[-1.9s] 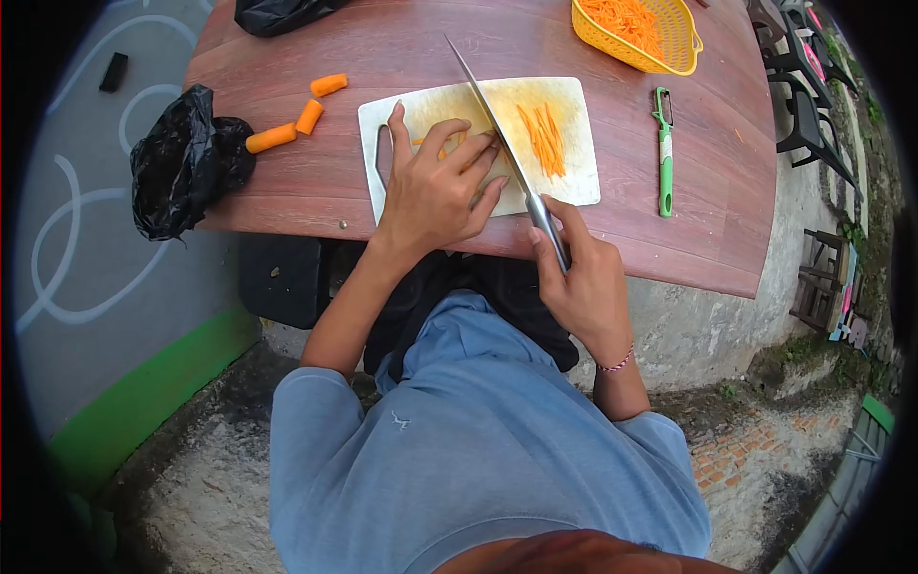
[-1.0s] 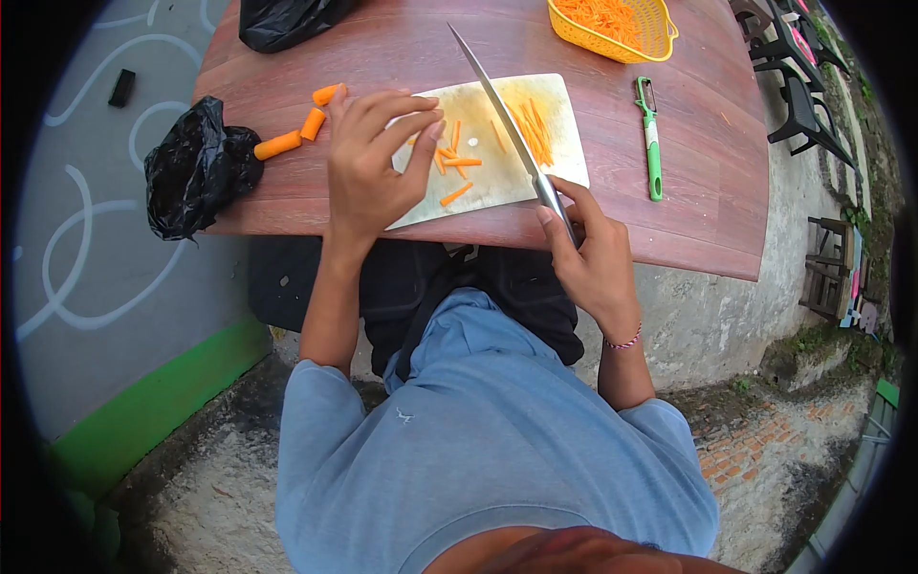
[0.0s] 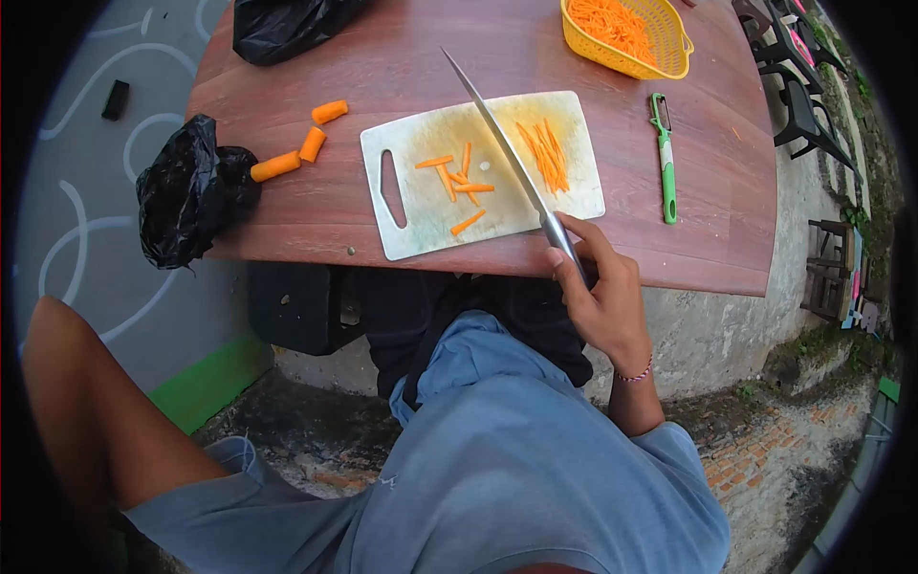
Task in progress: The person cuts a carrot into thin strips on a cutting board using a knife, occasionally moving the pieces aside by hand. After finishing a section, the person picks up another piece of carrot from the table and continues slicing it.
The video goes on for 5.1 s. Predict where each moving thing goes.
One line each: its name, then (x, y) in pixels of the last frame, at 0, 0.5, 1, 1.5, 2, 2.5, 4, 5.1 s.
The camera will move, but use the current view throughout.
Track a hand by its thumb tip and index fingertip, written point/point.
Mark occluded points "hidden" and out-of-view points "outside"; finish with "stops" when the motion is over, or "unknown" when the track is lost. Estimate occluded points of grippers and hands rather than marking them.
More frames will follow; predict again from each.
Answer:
large steel kitchen knife: (522, 175) (525, 173) (545, 159) (537, 166) (536, 165) (539, 165) (531, 176) (535, 170)
orange carrot slice: (433, 162) (433, 162) (433, 162) (438, 162) (461, 150) (509, 155) stops
right hand: (551, 254)/(558, 218) (551, 248)/(558, 216) (567, 240)/(574, 210) (561, 247)/(570, 212) (567, 249)/(574, 216) (573, 249)/(574, 219) (556, 258)/(562, 230) (554, 246)/(561, 218)

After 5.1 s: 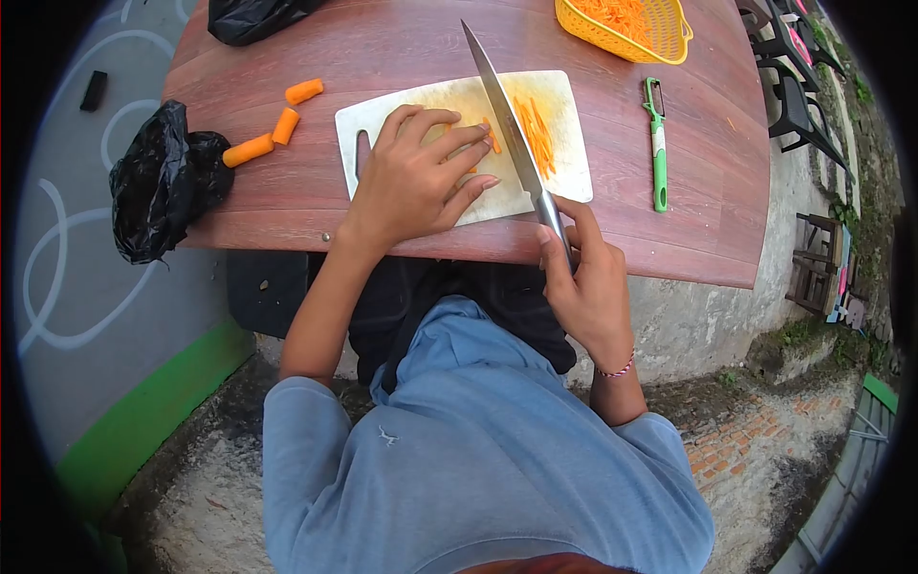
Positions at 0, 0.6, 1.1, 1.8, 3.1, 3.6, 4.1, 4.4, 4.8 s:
large steel kitchen knife: (521, 152) (515, 162) (499, 137) (518, 150) (500, 130) (517, 146) (511, 155) (512, 167) (500, 135)
right hand: (539, 233)/(547, 204) (538, 245)/(545, 217) (515, 207)/(528, 180) (536, 230)/(546, 201) (515, 197)/(528, 175) (539, 224)/(549, 198) (533, 236)/(541, 207) (533, 248)/(544, 220) (518, 203)/(529, 181)

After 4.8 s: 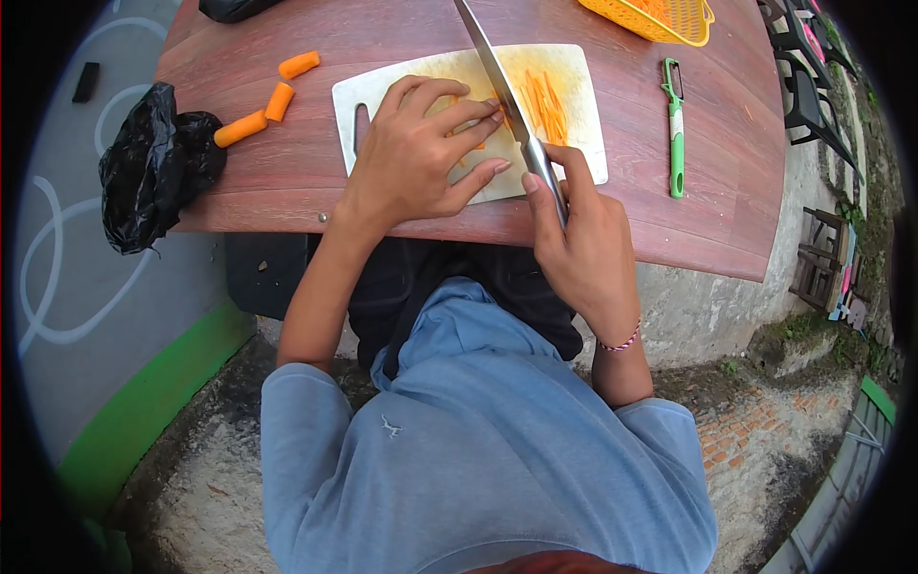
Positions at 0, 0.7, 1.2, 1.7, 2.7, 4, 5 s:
large steel kitchen knife: (512, 109) (529, 120) (522, 130) (517, 131) (534, 104) (539, 141) (590, 126)
left hand: (491, 163)/(496, 121) (492, 163)/(494, 122) (493, 163)/(494, 123) (497, 163)/(491, 119) (499, 169)/(497, 118) (559, 202)/(553, 122) (454, 110)/(456, 88)
right hand: (531, 183)/(542, 160) (551, 204)/(560, 179) (542, 212)/(551, 185) (538, 212)/(549, 184) (553, 194)/(565, 166) (554, 225)/(573, 169) (597, 221)/(605, 184)

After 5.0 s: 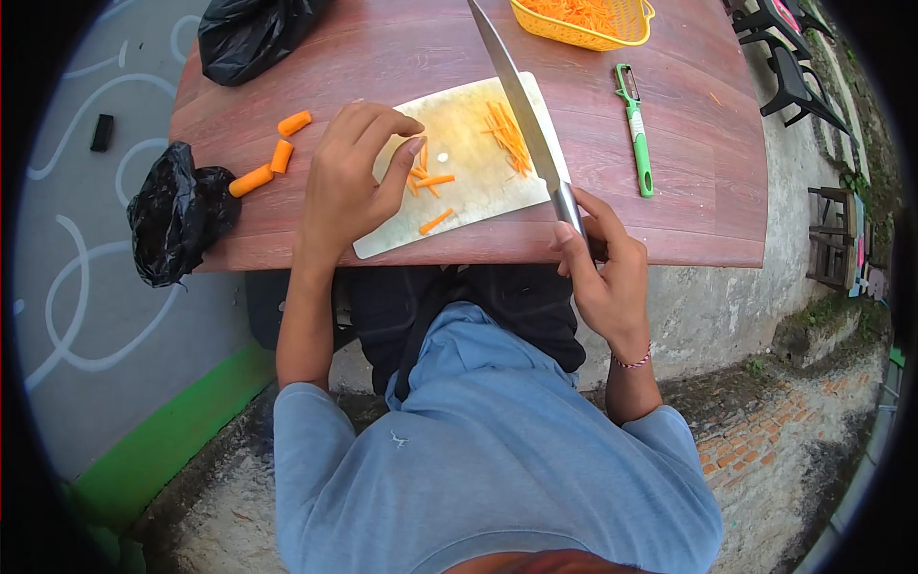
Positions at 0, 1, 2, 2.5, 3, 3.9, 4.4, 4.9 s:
large steel kitchen knife: (536, 143) (493, 158) (478, 154) (480, 172) (486, 192) (477, 168) (480, 174) (478, 181)
left hand: (417, 150)/(415, 132) (458, 152)/(453, 137) (467, 195)/(460, 165) (461, 190)/(459, 163) stops
right hand: (554, 228)/(561, 193) (528, 236)/(530, 204) (503, 223)/(508, 187) (504, 244)/(510, 201) (511, 277)/(519, 227) (502, 237)/(511, 197) (507, 249)/(513, 208) (495, 255)/(508, 209)

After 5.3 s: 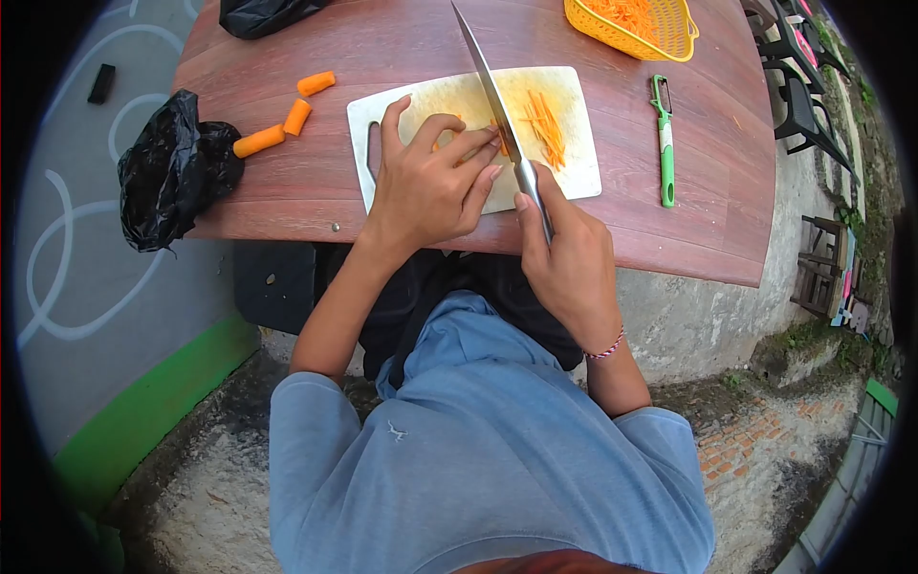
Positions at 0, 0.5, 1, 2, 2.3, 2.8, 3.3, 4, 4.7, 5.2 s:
large steel kitchen knife: (506, 129) (518, 157) (522, 178) (516, 147) (513, 156) (515, 160) (511, 162) (533, 140) (514, 158) (504, 141)
right hand: (521, 201)/(535, 166) (537, 237)/(546, 201) (535, 258)/(548, 216) (535, 220)/(543, 185) (529, 233)/(541, 196) (528, 239)/(544, 200) (521, 240)/(538, 200) (545, 216)/(557, 184) (526, 235)/(540, 196) (517, 213)/(532, 179)

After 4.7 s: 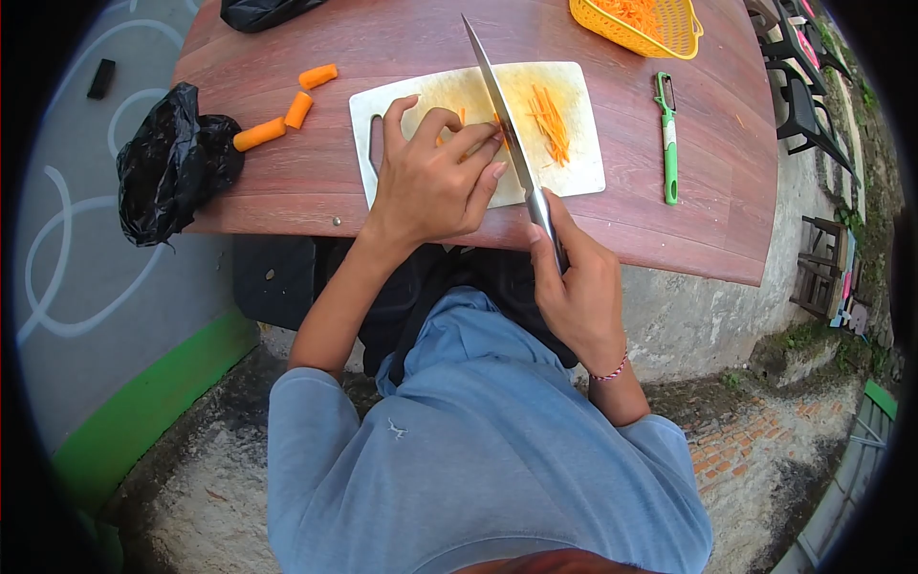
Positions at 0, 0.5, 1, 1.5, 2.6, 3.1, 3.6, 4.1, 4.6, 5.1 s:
large steel kitchen knife: (518, 152) (509, 135) (534, 125) (515, 143) (513, 148) (500, 113) (527, 114) (546, 122) (530, 113) (522, 129)
left hand: (497, 166)/(492, 143) (498, 168)/(493, 142) (498, 167)/(492, 143) (497, 170)/(493, 144) (501, 174)/(489, 140) (493, 169)/(492, 141) (504, 179)/(505, 142) (516, 191)/(511, 140) (470, 168)/(473, 153) (469, 210)/(465, 189)
right hand: (530, 230)/(544, 191) (521, 208)/(536, 174) (545, 202)/(557, 171) (533, 218)/(542, 184) (531, 225)/(541, 189) (516, 183)/(528, 153) (543, 190)/(550, 162) (561, 195)/(568, 167) (550, 190)/(554, 164) (537, 208)/(552, 157)

